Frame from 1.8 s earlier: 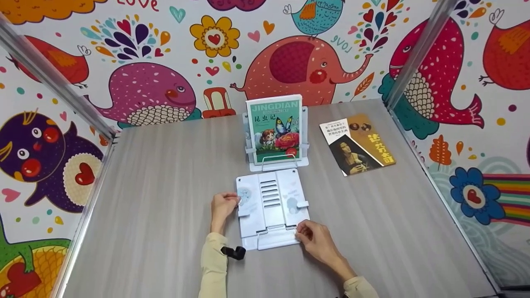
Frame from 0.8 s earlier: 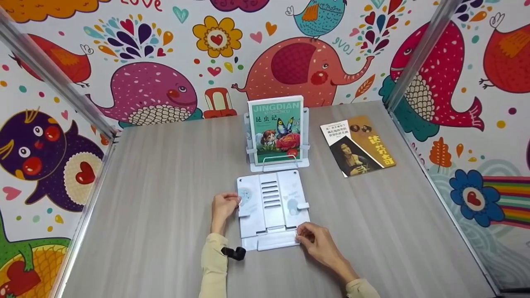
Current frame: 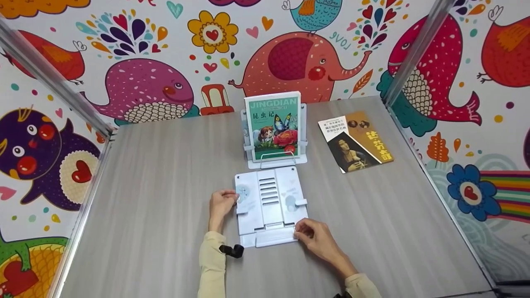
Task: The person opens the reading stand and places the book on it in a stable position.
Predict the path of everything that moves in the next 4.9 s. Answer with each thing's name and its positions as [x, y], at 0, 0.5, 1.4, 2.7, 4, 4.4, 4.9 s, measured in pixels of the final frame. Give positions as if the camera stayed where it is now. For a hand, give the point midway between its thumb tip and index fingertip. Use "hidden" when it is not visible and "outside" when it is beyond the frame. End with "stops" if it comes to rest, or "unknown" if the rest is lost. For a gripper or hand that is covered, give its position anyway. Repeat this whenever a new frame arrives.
left hand: [236, 199] [236, 199] [237, 199] [237, 199] [233, 194] [229, 190] [228, 190]
right hand: [295, 237] [296, 236] [294, 235] [295, 232] [304, 185] [307, 178] [308, 177]

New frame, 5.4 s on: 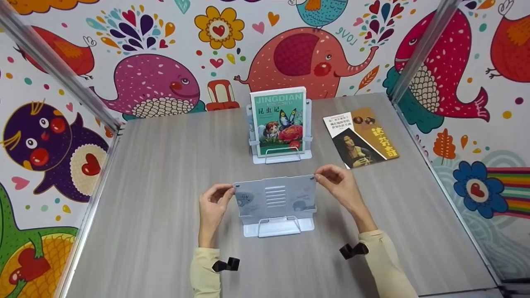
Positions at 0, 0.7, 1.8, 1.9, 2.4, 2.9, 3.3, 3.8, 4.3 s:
left hand: [233, 193] [235, 207] [242, 187] [243, 184] [245, 175] [249, 171] [250, 169] [259, 165] [270, 170]
right hand: [315, 180] [318, 190] [322, 203] [321, 204] [315, 210] [306, 216] [299, 218] [292, 220] [286, 221]

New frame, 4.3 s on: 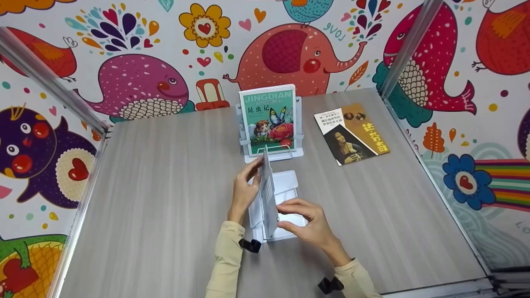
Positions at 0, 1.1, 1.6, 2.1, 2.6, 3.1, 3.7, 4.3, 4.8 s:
left hand: [261, 170] [272, 210] [273, 211] [272, 213] [272, 213] [276, 212] [288, 212] [291, 212] [294, 212]
right hand: [278, 221] [273, 219] [277, 214] [286, 216] [287, 215] [290, 213] stops

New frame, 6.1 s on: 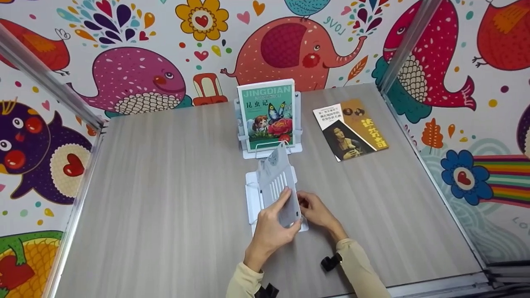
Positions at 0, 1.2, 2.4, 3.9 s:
left hand: [295, 208] [274, 169] [270, 161] [263, 163]
right hand: [293, 208] [294, 209] [283, 224] [284, 228]

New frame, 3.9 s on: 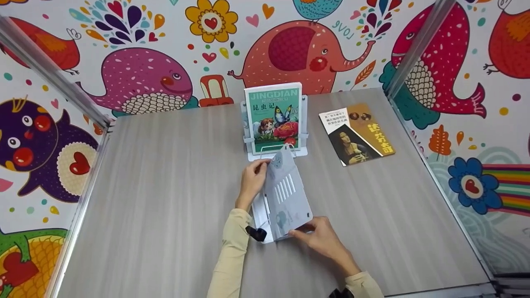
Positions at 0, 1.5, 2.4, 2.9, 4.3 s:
pale blue folding reading stand: [282, 196] [278, 192] [274, 186] [275, 180] [275, 177]
left hand: [268, 166] [249, 176] [239, 190] [240, 189] [238, 184]
right hand: [289, 232] [310, 216] [311, 189] [310, 179] [312, 178]

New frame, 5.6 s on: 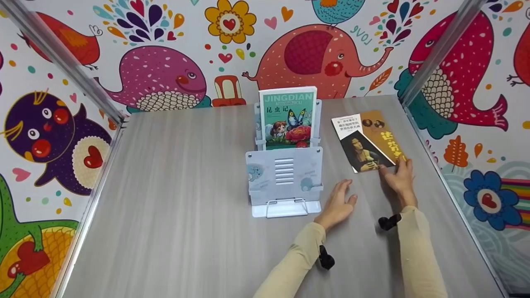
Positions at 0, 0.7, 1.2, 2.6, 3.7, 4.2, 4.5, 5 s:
ochre book with a woman's portrait: [369, 141] [366, 140] [366, 139] [375, 161] [401, 157] [393, 150] [375, 147] [348, 143]
left hand: [354, 191] [354, 179] [355, 176] [348, 184] [357, 180] [346, 174] [329, 170] [305, 168]
right hand: [391, 164] [391, 171] [392, 171] [408, 190] [412, 189] [406, 182] [391, 178] [369, 174]

